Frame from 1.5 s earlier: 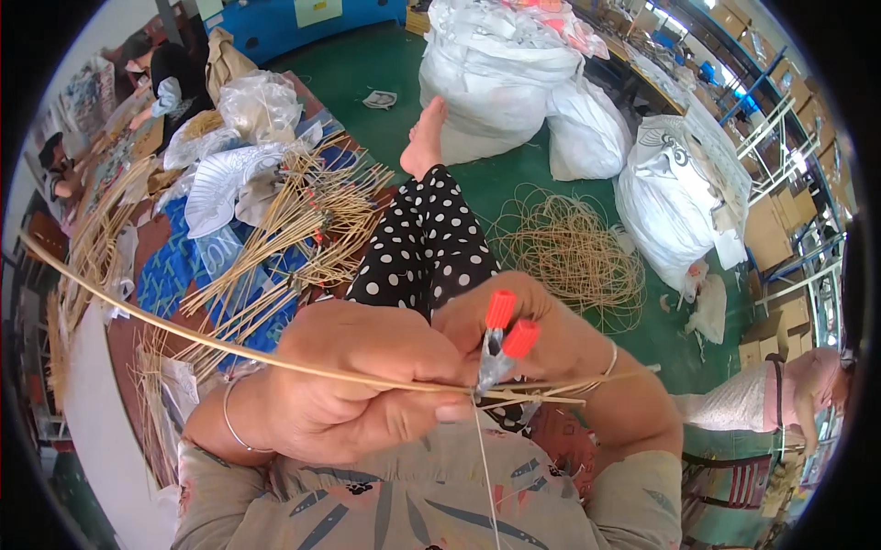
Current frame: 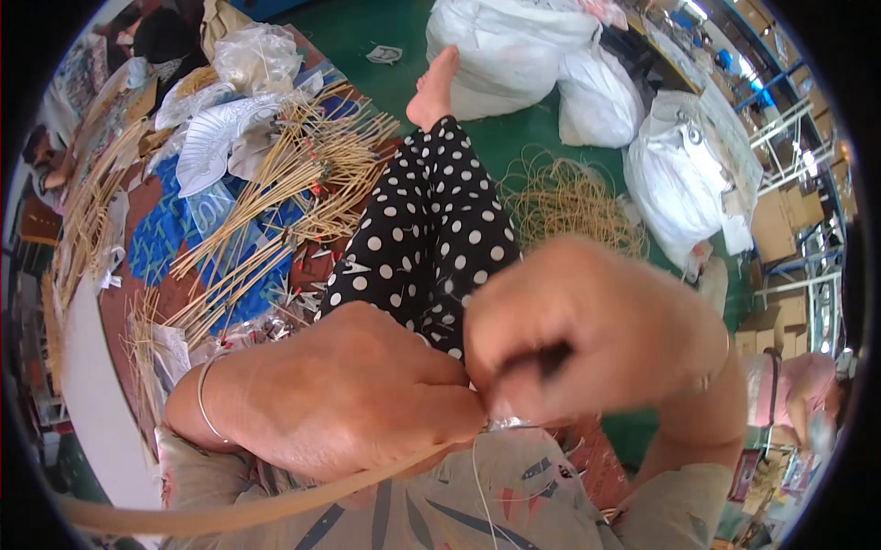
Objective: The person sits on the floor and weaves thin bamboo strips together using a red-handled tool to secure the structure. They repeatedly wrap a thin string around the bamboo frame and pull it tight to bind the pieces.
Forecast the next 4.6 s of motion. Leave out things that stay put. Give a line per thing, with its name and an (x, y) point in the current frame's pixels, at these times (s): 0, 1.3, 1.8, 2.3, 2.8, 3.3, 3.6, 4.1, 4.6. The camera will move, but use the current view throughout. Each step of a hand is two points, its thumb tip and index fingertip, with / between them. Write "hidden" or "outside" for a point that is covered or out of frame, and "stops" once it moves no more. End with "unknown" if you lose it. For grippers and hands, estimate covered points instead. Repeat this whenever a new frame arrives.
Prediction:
bamboo strip frame: (399, 467) (27, 293) (421, 317) (424, 426) (410, 306) (402, 265) (411, 449) (403, 277) (383, 266)
red-handled metal spring clamp: (507, 421) hidden (455, 231) (414, 422) (430, 260) (428, 198) (422, 466) (407, 234) (380, 190)
thin white string: (479, 488) hidden (579, 326) (477, 482) (472, 413) (520, 375) (503, 511) (456, 411) (415, 423)
small black thread snips: (537, 362) hidden hidden hidden (509, 312) (681, 419) (589, 360) (483, 296) (450, 376)
left hand: (444, 441)/(447, 424) (60, 310)/(62, 306) (450, 315)/(459, 306) (443, 444)/(431, 411) (434, 288)/(441, 277) (430, 261)/(436, 261) (433, 433)/(418, 398) (423, 273)/(429, 262) (402, 264)/(416, 225)
right hand: (501, 400)/(502, 388) outside (544, 465)/(525, 432) (477, 534)/(460, 487) (449, 273)/(455, 277) (583, 538)/(550, 515) (519, 549)/(519, 506) (437, 269)/(451, 266) (426, 390)/(413, 388)

